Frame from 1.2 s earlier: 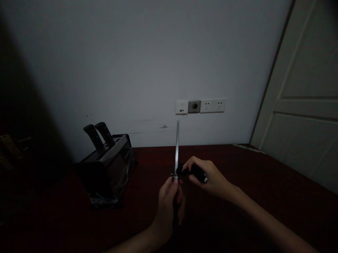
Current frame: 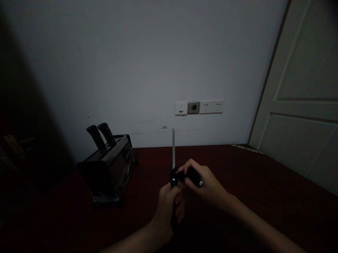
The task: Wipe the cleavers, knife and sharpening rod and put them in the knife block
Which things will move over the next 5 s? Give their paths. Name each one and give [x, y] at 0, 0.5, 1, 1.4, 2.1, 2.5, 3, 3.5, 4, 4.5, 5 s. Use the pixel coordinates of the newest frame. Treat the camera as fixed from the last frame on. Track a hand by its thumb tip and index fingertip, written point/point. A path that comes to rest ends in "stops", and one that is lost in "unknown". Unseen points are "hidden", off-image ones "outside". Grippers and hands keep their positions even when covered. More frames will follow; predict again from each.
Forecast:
black-handled sharpening rod: [174, 176] [177, 180] [179, 178] [175, 178] [180, 175] [181, 180] [177, 180] [177, 179] [179, 179] [172, 176] [164, 178]
black and white cloth: [192, 176] [197, 178] [198, 181] [205, 176] [199, 184] [199, 183] [205, 170] [200, 178] [199, 184] [200, 186] [197, 217]
left hand: [183, 183]/[180, 191] [187, 186]/[185, 196] [189, 189]/[185, 201] [184, 184]/[183, 191] [180, 182]/[185, 193] [177, 183]/[186, 194] [185, 186]/[180, 193] [181, 183]/[184, 188] [179, 186]/[185, 194] [172, 179]/[179, 185] [170, 188]/[170, 186]
right hand: [187, 180]/[185, 175] [192, 182]/[189, 178] [191, 185]/[190, 180] [198, 179]/[199, 174] [190, 185]/[194, 180] [190, 186]/[193, 182] [197, 170]/[202, 167] [191, 178]/[196, 174] [189, 186]/[192, 181] [198, 187]/[195, 185] [203, 241]/[190, 209]

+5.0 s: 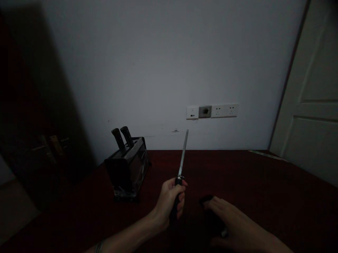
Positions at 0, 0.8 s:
black-handled sharpening rod: [180, 176] [164, 163]
left hand: [186, 185]/[185, 184] [152, 172]/[157, 166]
right hand: [219, 242]/[205, 210] [206, 220]/[197, 205]

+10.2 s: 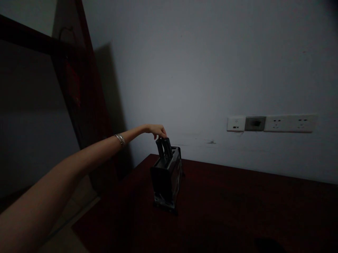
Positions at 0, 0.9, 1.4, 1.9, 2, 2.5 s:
left hand: [167, 139]/[166, 142] [171, 116]/[171, 116] [238, 174]/[245, 174] [229, 221]/[236, 221] [212, 217]/[216, 218] [161, 186]/[151, 173]

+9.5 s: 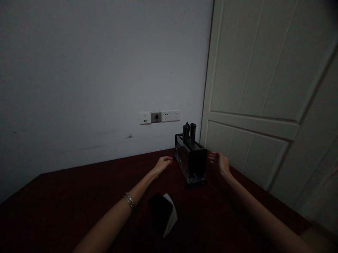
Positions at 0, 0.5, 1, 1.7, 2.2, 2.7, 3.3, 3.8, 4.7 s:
black and white cloth: [163, 214] [164, 214] [168, 207] [200, 227] [212, 234] [204, 240] stops
left hand: [174, 161]/[174, 160] [161, 205]/[167, 201] [163, 195]/[164, 191] [178, 204]/[183, 196] [210, 224]/[208, 209] [196, 211]/[200, 200] [129, 186]/[128, 180] unknown
right hand: [217, 151]/[212, 155] [169, 212]/[167, 205] [170, 201]/[169, 200] [211, 232]/[208, 231] [220, 230]/[234, 247] [181, 192]/[183, 202] [145, 182]/[146, 177] [146, 183]/[146, 178] [146, 184]/[146, 178]

